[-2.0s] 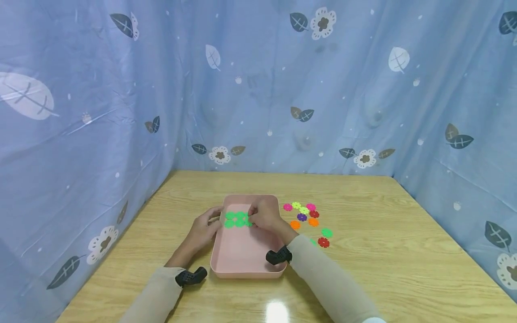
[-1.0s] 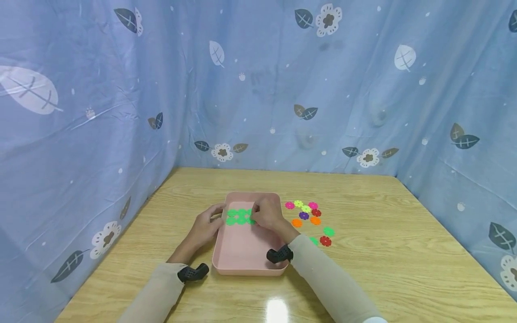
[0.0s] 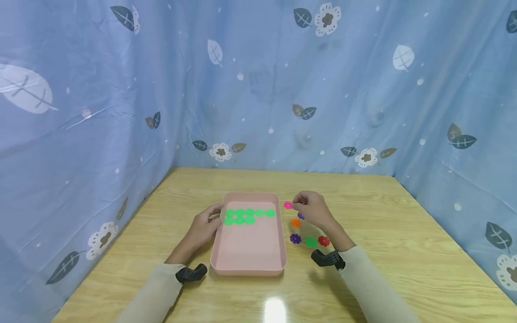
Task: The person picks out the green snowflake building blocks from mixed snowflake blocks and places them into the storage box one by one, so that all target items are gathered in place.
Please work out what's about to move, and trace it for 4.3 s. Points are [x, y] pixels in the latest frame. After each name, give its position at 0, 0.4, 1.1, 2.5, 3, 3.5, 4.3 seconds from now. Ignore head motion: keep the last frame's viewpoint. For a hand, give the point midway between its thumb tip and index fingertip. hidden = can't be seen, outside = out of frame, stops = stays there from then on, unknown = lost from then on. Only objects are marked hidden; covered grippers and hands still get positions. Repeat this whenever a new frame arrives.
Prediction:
green snowflake block: [327, 232] [327, 232] [327, 233] [318, 223] [300, 217] [282, 212] [262, 214]
right hand: [295, 206] [317, 216] [329, 236] [319, 222] [300, 216] [283, 210] [264, 212]

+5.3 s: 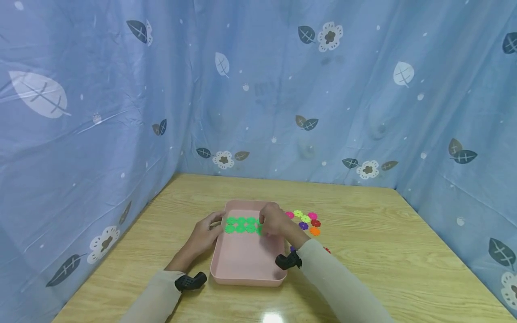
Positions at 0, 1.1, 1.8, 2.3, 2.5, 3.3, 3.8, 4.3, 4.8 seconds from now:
green snowflake block: [311, 254] [311, 254] [311, 254] [311, 253] [312, 252] [308, 247] [303, 241] [290, 227] [281, 221]
right hand: [265, 232] [270, 223] [301, 234] [310, 255] [312, 257] [310, 247] [305, 238] [292, 226] [282, 219]

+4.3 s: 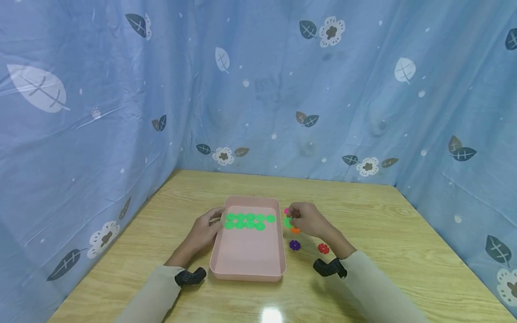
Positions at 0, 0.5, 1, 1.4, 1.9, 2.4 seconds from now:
green snowflake block: [289, 223] [280, 216] [273, 216] [271, 220] [271, 225] [271, 226]
right hand: [291, 221] [281, 214] [275, 214] [273, 218] [272, 222] [273, 223]

